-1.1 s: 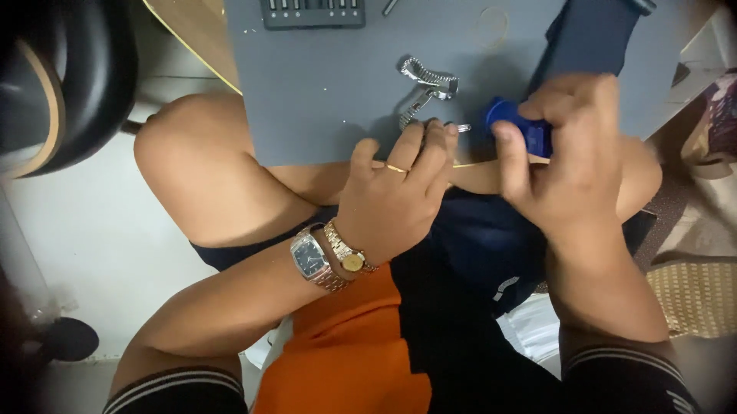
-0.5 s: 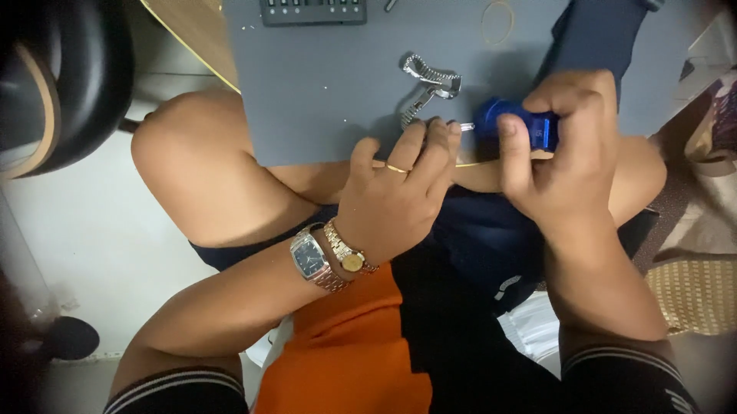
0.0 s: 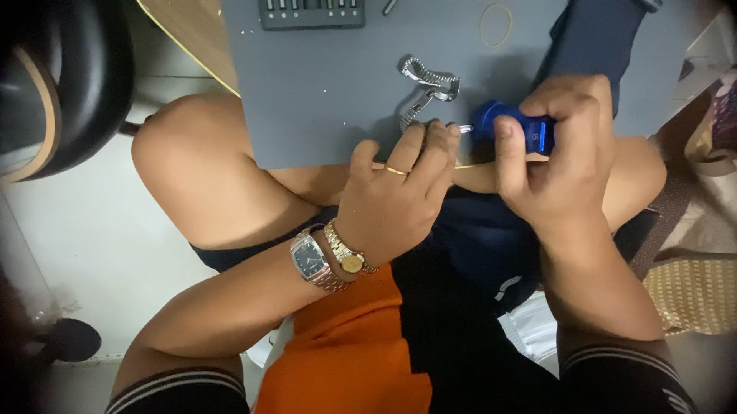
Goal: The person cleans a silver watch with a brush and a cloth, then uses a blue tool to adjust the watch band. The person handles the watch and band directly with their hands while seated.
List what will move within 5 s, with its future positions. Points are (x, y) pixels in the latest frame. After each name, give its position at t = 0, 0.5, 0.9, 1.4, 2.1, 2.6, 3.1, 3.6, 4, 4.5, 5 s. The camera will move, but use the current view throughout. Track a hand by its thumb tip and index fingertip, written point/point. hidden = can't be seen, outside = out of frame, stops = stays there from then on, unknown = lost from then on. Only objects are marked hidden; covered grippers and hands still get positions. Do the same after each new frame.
left hand: (438, 165)/(455, 128) (438, 164)/(457, 128) (441, 164)/(458, 128) (441, 165)/(457, 126) (450, 171)/(458, 129) (453, 164)/(459, 128) (449, 162)/(459, 127) stops

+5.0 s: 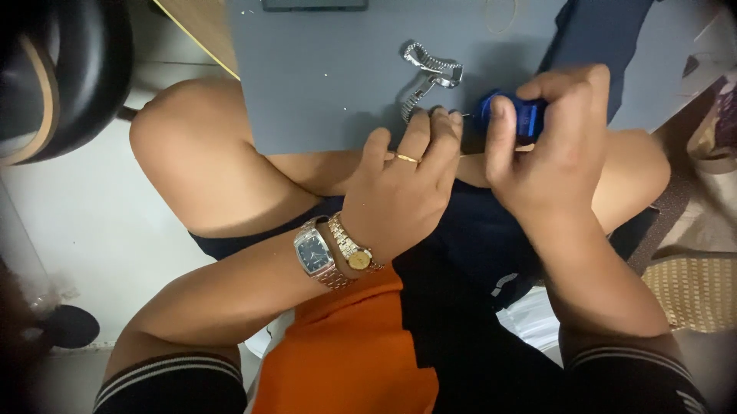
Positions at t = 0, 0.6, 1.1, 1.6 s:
blue plastic watch tool: (511, 117) (533, 117) (521, 120) (514, 121)
right hand: (502, 100)/(526, 98) (532, 102)/(552, 99) (513, 102)/(536, 104) (506, 103)/(527, 105)

